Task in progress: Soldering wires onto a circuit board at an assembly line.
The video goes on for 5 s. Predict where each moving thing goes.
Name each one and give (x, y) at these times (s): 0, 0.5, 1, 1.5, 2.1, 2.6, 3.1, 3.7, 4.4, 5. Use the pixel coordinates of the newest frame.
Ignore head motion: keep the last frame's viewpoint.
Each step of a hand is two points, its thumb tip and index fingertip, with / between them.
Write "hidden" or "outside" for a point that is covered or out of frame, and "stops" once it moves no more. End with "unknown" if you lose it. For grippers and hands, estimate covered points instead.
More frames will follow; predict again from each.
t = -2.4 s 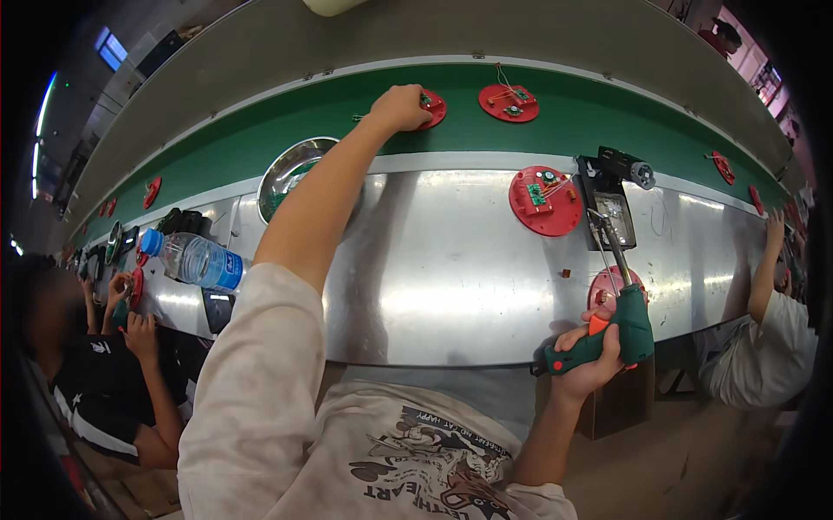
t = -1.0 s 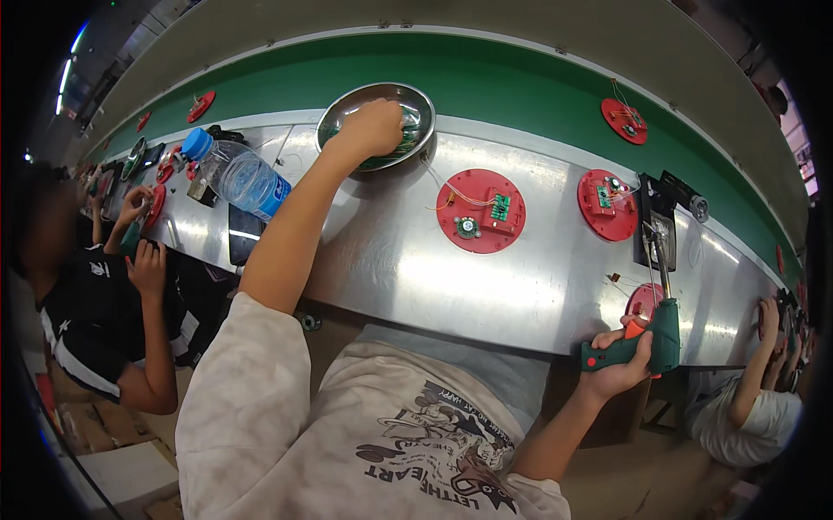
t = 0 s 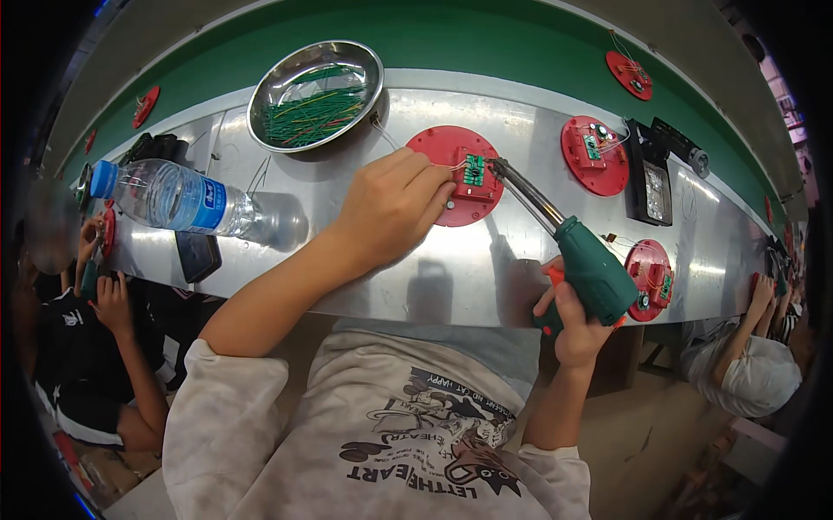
green soldering gun: (588, 266) (619, 261) (625, 264) (622, 265) (596, 280) (582, 280) (580, 274) (617, 269) (588, 272) (609, 268)
thin green wire: hidden hidden hidden (423, 196) (419, 211) (416, 225) (420, 226) (422, 226) (424, 226) hidden
left hand: (448, 185)/(445, 181) (442, 152)/(436, 145) (433, 147)/(422, 147) (434, 177)/(424, 168) (431, 182)/(438, 168) (428, 188)/(422, 183) (432, 190)/(425, 187) (433, 191)/(431, 184) (431, 193)/(426, 184) (439, 194)/(431, 185)
right hand: (557, 286)/(564, 253) (598, 276)/(591, 241) (612, 276)/(589, 256) (607, 279)/(589, 254) (567, 299)/(572, 252) (551, 304)/(554, 263) (549, 300)/(551, 263) (600, 290)/(587, 261) (557, 292)/(564, 258) (586, 284)/(584, 252)

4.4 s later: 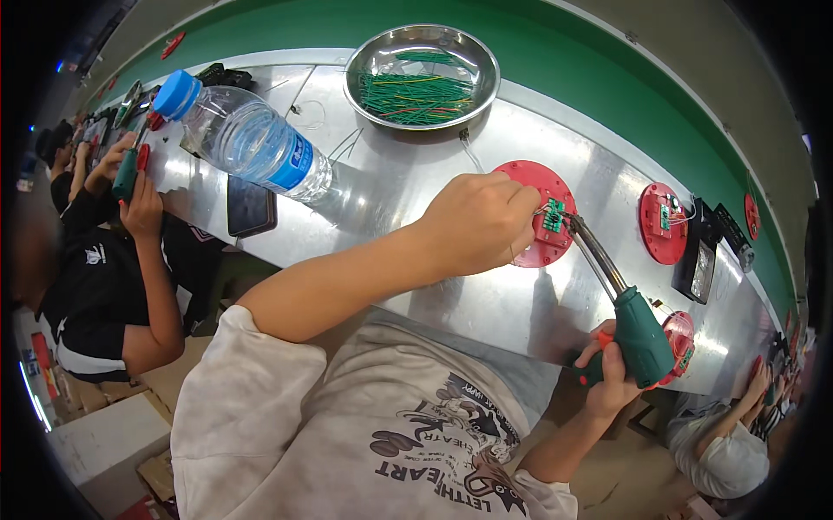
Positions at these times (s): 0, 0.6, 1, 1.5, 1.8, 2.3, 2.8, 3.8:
green soldering gun: (639, 334) (653, 335) (652, 338) (659, 336) (659, 333) (637, 343) stops
left hand: (526, 221)/(526, 211) (536, 225)/(531, 214) (538, 201)/(536, 185) (515, 161)/(487, 174) (524, 176)/(497, 165) (527, 203)/(537, 194) (522, 220)/(528, 212) (534, 220)/(535, 213)
right hand: (609, 345)/(622, 315) (631, 343)/(636, 313) (631, 345)/(643, 313) (639, 342)/(646, 315) (639, 341)/(646, 313) (607, 354)/(620, 315) (603, 357)/(612, 320) (604, 360)/(612, 322)

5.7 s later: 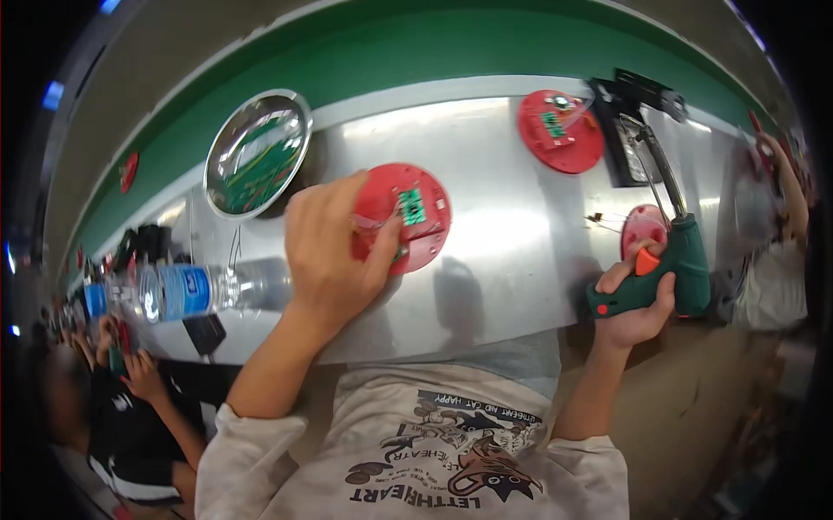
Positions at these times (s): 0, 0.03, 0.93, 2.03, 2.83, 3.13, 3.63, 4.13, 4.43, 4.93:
green soldering gun: (685, 260) (686, 266) (685, 282) (687, 268) (688, 264) stops
red disc with circuit board: (400, 218) (403, 219) (558, 61) stops
red disc with circuit board: (561, 130) (561, 130) (522, 154) (389, 233) stops
left hand: (387, 221)/(367, 185) (385, 221)/(360, 175) (505, 171)/(525, 157) (302, 140)/(296, 125) (284, 131)/(281, 127) (283, 125)/(285, 121) (284, 134)/(292, 126) (277, 127)/(285, 118) (287, 131)/(291, 130) (309, 136)/(304, 144)
right hand: (673, 279)/(650, 243) (672, 282)/(651, 246) (671, 276)/(659, 255) (673, 267)/(658, 243) (673, 262)/(660, 243) (673, 260)/(658, 241) (673, 263)/(654, 241) (667, 264)/(650, 243) stops

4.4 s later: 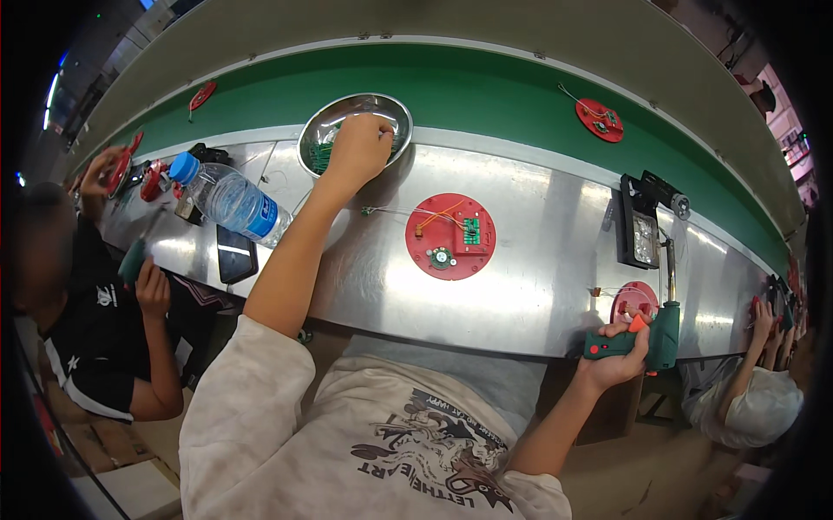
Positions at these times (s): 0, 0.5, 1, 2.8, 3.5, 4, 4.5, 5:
green soldering gun: (664, 333) (664, 331) (662, 323) (574, 315) (569, 313) (589, 323) (573, 318) (569, 316)
left hand: (387, 131)/(389, 132) (401, 144)/(392, 149) (409, 126)/(413, 119) (450, 226)/(458, 215) (454, 231)/(457, 219) (453, 231)/(454, 221) (452, 233)/(454, 225) (451, 236)/(454, 231)
right hand: (649, 331)/(639, 313) (649, 328)/(639, 310) (644, 321)/(640, 305) (544, 331)/(550, 306) (540, 332)/(544, 302) (554, 337)/(566, 306) (545, 333)/(554, 299) (541, 334)/(545, 303)

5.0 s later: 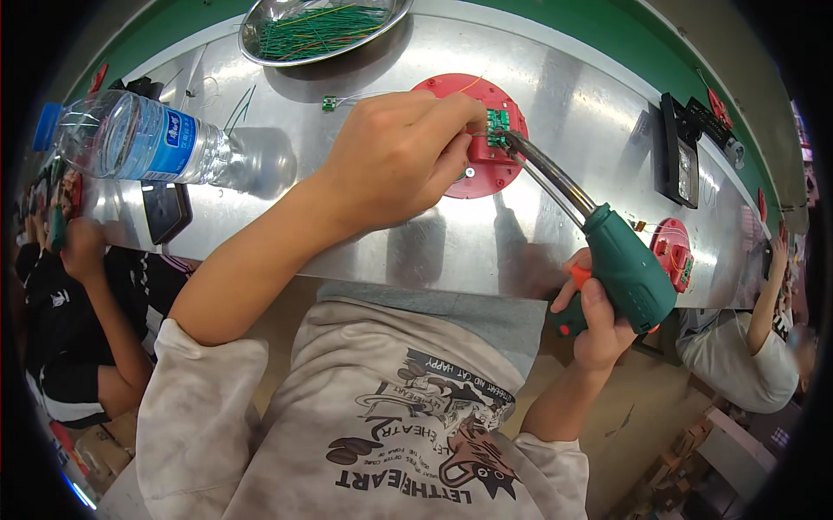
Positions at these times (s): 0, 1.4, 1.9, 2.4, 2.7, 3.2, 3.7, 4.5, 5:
green soldering gun: (625, 264) (702, 329) (675, 402) (671, 420) (686, 375) (691, 278) (634, 348) (635, 346) (697, 328)
red disc with circuit board: (471, 135) (506, 139) (619, 8) outside stops
red disc with circuit board: (672, 255) (672, 255) (672, 255) (653, 256) (598, 215) (523, 198) (540, 208) stops
left hand: (463, 135)/(470, 127) (461, 163)/(483, 116) (583, 26)/outside (654, 236)/(663, 233) (595, 193)/(605, 190) (507, 150)/(515, 142) (536, 187)/(552, 180) (535, 185)/(549, 179) (531, 189)/(540, 182)
right hand: (589, 284)/(591, 240) (685, 336)/(680, 303) (670, 395)/(679, 380) (665, 411)/(674, 396) (677, 363)/(683, 341) (671, 276)/(667, 247) (604, 363)/(612, 318) (610, 360)/(605, 330) (685, 334)/(673, 290)

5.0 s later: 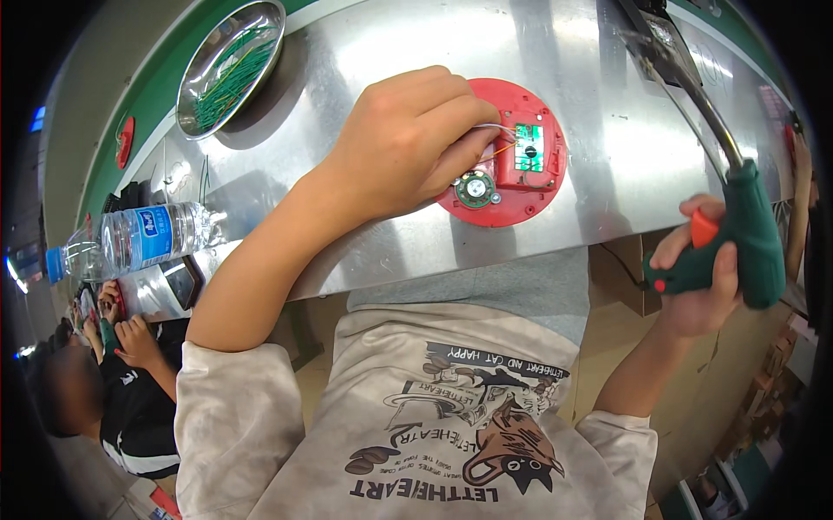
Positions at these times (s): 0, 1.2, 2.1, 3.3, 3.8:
green soldering gun: (748, 234) (722, 165) (723, 162) (648, 219) (651, 205)
red disc with circuit board: (501, 152) (457, 117) (447, 114) stops
left hand: (480, 136)/(482, 123) (460, 132)/(451, 64) (265, 29)/(269, 23) (436, 129)/(423, 133) (433, 128)/(420, 136)
right hand: (734, 247)/(705, 192) (718, 173)/(688, 152) (719, 172)/(688, 151) (612, 257)/(604, 204) (621, 243)/(613, 190)

